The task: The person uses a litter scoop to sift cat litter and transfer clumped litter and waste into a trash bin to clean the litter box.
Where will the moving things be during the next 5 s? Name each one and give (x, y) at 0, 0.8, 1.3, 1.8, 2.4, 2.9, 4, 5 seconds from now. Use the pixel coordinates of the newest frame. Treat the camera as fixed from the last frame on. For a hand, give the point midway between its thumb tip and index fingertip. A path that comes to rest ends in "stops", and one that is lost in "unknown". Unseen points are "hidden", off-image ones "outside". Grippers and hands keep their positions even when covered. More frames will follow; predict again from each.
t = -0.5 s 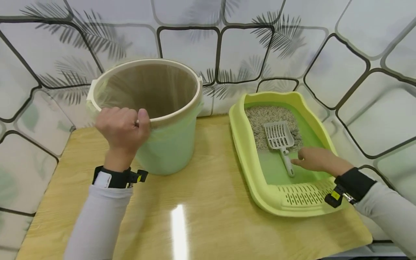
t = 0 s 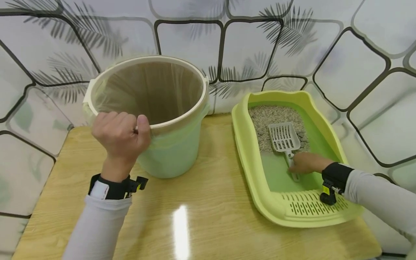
light green trash bin with liner: (157, 118) (154, 120) (153, 120) (154, 117) (153, 117) (154, 122) (151, 121) (150, 124)
white slotted litter scoop: (286, 143) (285, 138) (278, 147) (270, 139) (275, 137) (290, 127) (290, 121) (292, 124)
right hand: (292, 172) (305, 159) (295, 162) (278, 152) (288, 154) (296, 153) (301, 149) (300, 154)

